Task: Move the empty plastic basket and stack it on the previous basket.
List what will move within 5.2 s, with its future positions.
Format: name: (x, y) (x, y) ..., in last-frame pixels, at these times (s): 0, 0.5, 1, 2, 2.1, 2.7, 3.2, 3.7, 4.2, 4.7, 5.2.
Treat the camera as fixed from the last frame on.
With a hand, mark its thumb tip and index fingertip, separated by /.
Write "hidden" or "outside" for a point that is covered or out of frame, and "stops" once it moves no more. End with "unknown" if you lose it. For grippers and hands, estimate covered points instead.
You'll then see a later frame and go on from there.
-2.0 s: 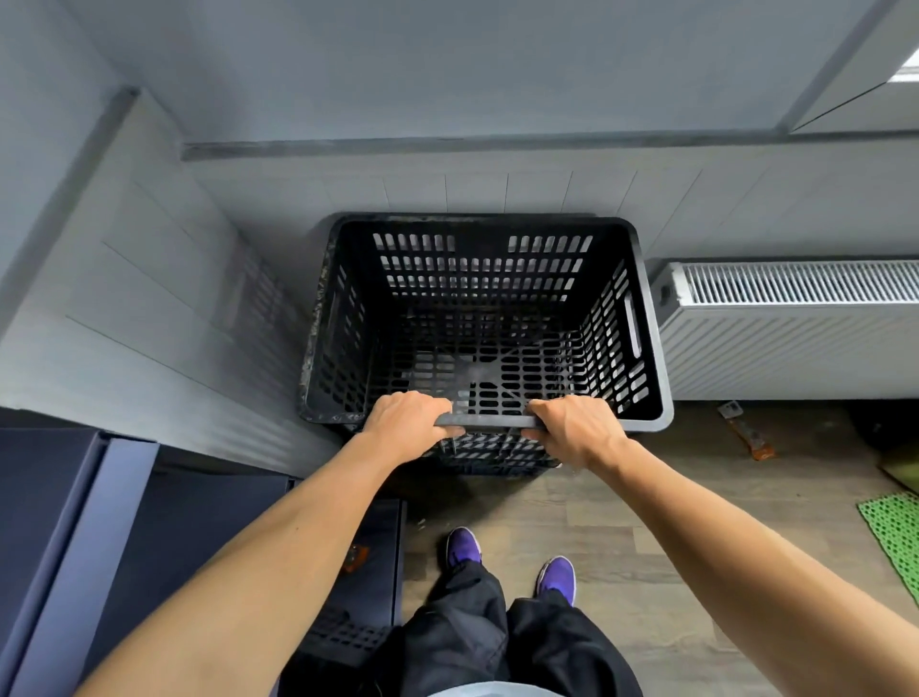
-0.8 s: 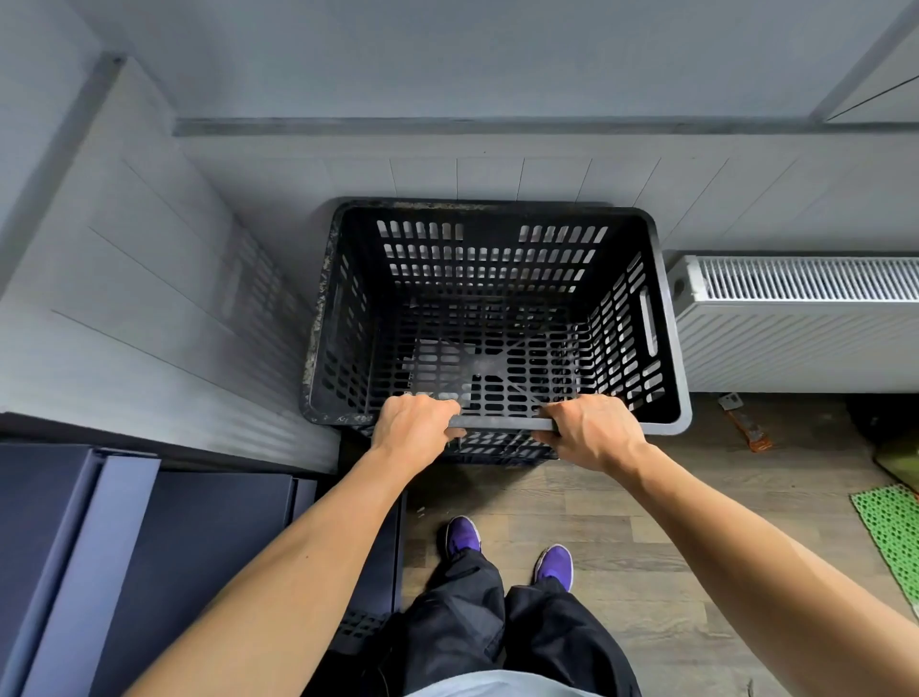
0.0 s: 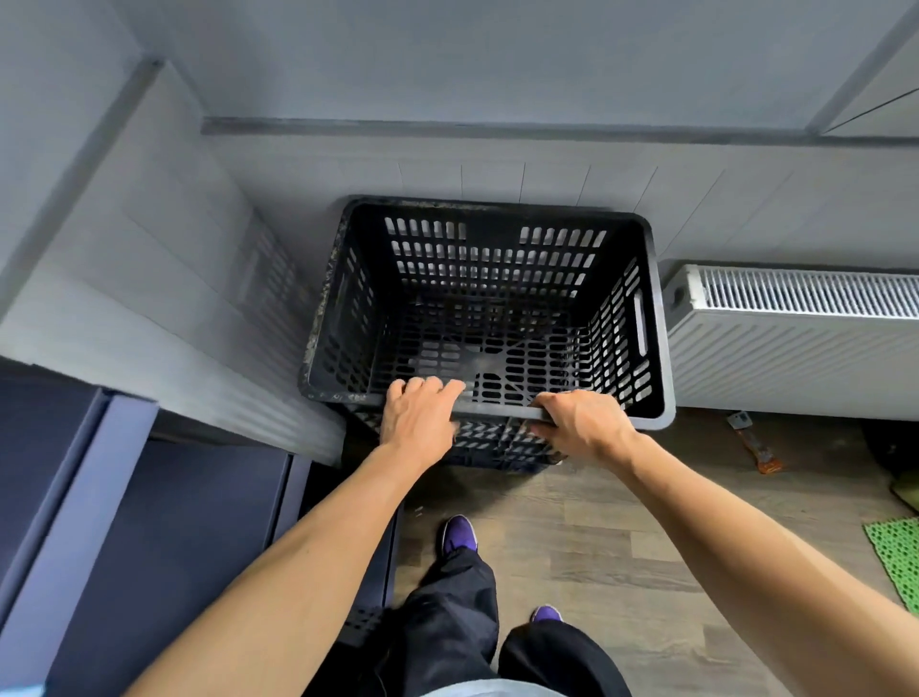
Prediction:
large black slotted plastic basket: (488, 319) (494, 336) (498, 344) (493, 328) (493, 328) (493, 328) (499, 324) (478, 316) (477, 305) stops
left hand: (458, 416)/(460, 377) (535, 475)/(536, 417) (536, 531)/(529, 469) (450, 463)/(449, 407) (452, 444)/(445, 397) (367, 353)/(333, 313) (337, 337)/(308, 323) (340, 278)/(328, 270) (340, 265)/(331, 261) (339, 266)/(330, 265) (341, 269)/(331, 272)
right hand: (530, 421)/(543, 410) (624, 452)/(600, 402) (638, 470)/(611, 420) (545, 453)/(538, 400) (536, 439)/(534, 391) (482, 330)/(467, 302) (411, 276)/(388, 252) (419, 228)/(393, 193) (434, 203)/(403, 183) (432, 212)/(404, 184) (435, 224)/(398, 187)

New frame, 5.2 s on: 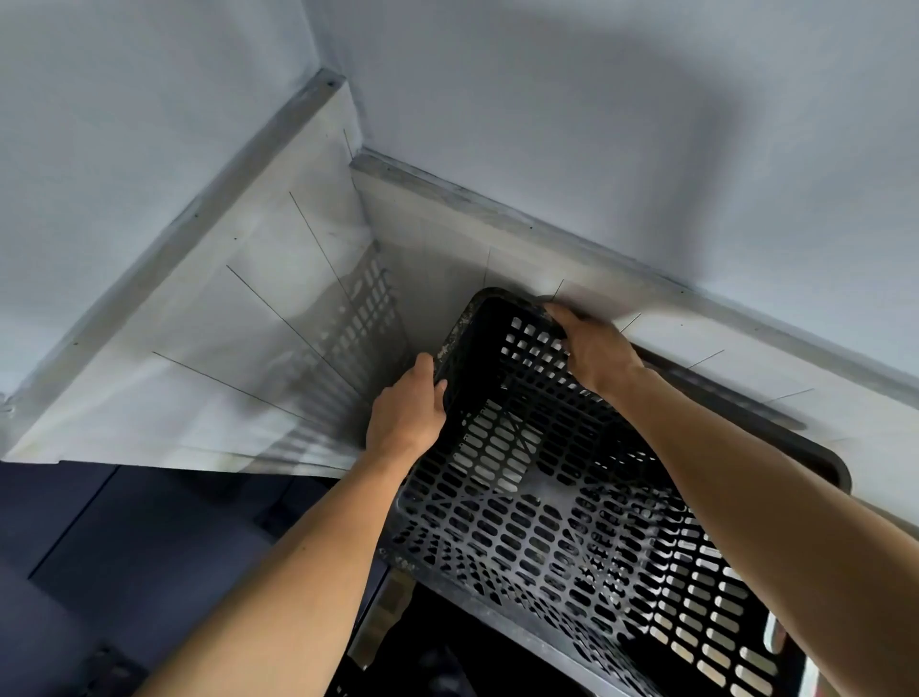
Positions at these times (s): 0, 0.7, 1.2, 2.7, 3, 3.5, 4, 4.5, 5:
large black slotted plastic basket: (582, 489) (609, 528) (611, 533) (598, 519) (597, 518) (602, 529) (611, 542) (619, 567) (600, 534)
left hand: (444, 380)/(432, 379) (507, 418)/(483, 365) (688, 560)/(675, 511) outside outside outside outside outside/(630, 668) (577, 648)/(582, 625)
right hand: (571, 355)/(547, 296) (608, 409)/(610, 346) (730, 531)/(730, 472) (809, 643)/(809, 582) (808, 641)/(808, 575) (816, 665)/(855, 595) outside/(825, 674) outside outside

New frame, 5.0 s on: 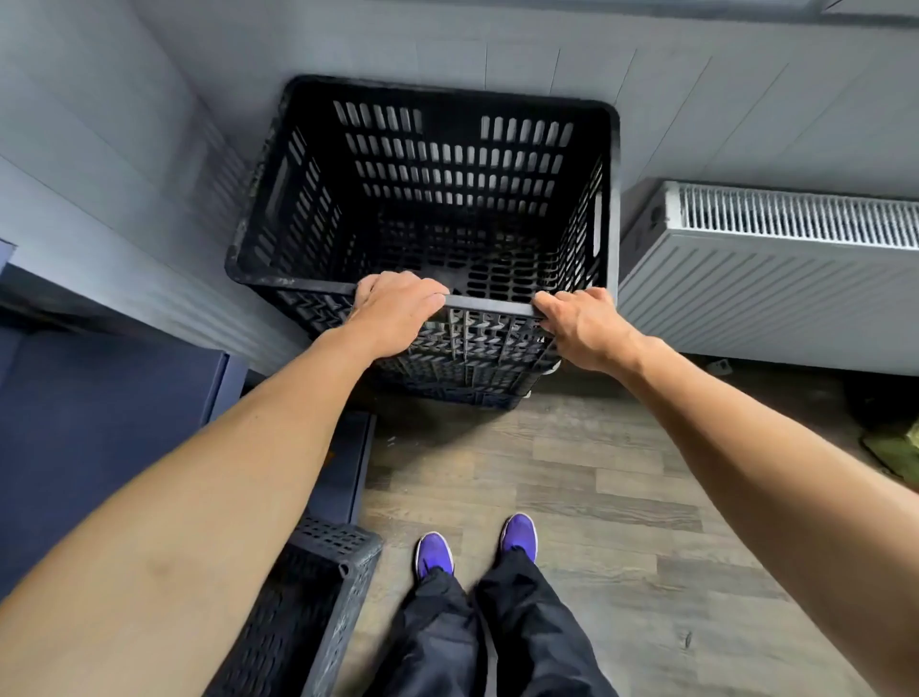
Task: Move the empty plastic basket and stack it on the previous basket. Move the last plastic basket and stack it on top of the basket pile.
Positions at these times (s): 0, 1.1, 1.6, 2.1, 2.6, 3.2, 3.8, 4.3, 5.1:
large black slotted plastic basket: (435, 216) (442, 242) stops
black plastic basket with oval emblem: (287, 618) (287, 618) (287, 618) (287, 618) (287, 618) (287, 618) (264, 619) (291, 631) (394, 683)
left hand: (432, 286)/(444, 288) (392, 435)/(379, 390) (381, 533)/(358, 491) (360, 690)/(320, 656) outside outside outside outside outside
right hand: (550, 322)/(548, 315) (456, 416)/(459, 357) (423, 522)/(417, 471) (391, 637)/(369, 592) (381, 679)/(360, 645) (334, 670)/(309, 645) (349, 646)/(322, 635) (356, 659)/(337, 647) outside

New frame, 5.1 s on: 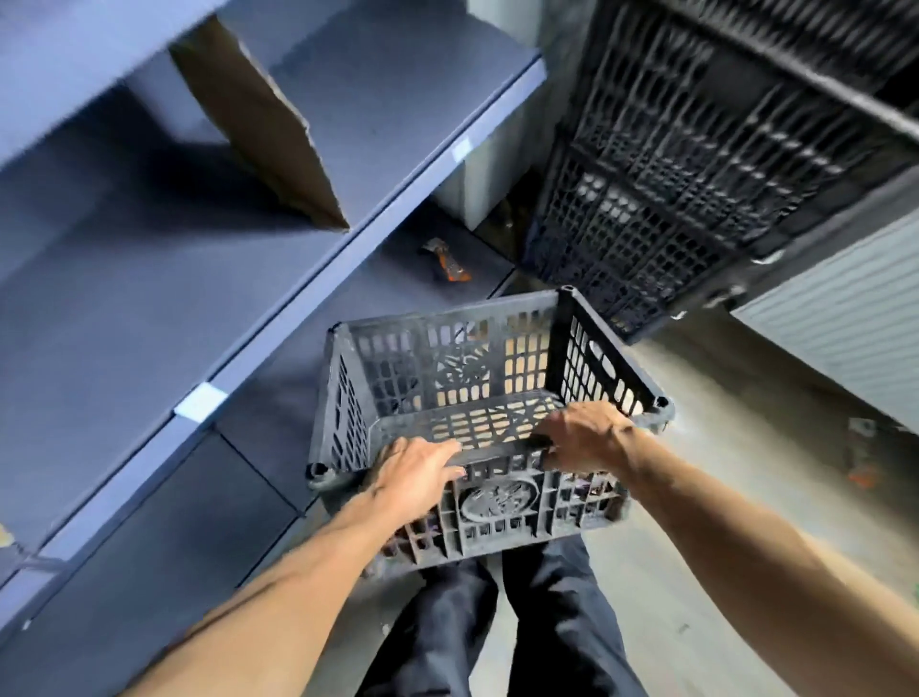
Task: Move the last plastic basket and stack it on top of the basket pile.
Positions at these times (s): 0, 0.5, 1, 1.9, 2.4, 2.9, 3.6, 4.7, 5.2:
black plastic basket with oval emblem: (481, 424) (617, 405) (892, 315) outside outside outside outside outside outside
left hand: (465, 465)/(459, 446) (584, 442)/(571, 412) (832, 361)/(768, 326) outside outside outside outside outside outside
right hand: (536, 455)/(544, 439) (689, 464)/(682, 446) outside outside outside outside outside outside outside

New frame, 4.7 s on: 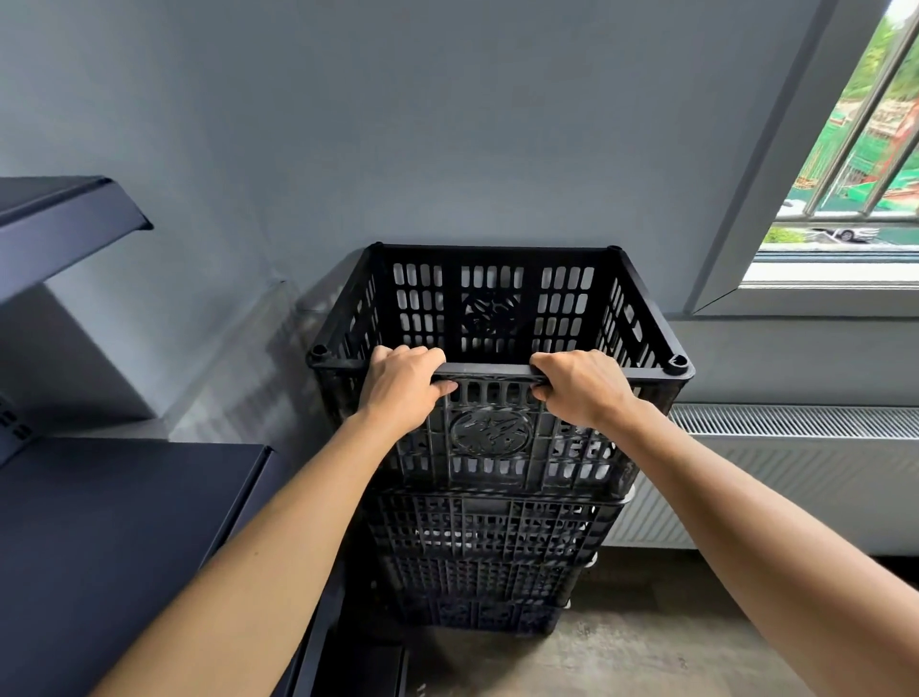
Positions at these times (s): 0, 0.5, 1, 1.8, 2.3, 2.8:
left hand: (456, 377)/(434, 374) (454, 381)/(435, 376) (457, 381)/(436, 372) (465, 384)/(444, 364) (472, 404)/(459, 355) (462, 397)/(452, 352)
right hand: (535, 381)/(546, 375) (537, 385)/(548, 383) (539, 388)/(549, 383) (532, 391)/(547, 384) (518, 369)/(522, 362) (531, 410)/(538, 351)

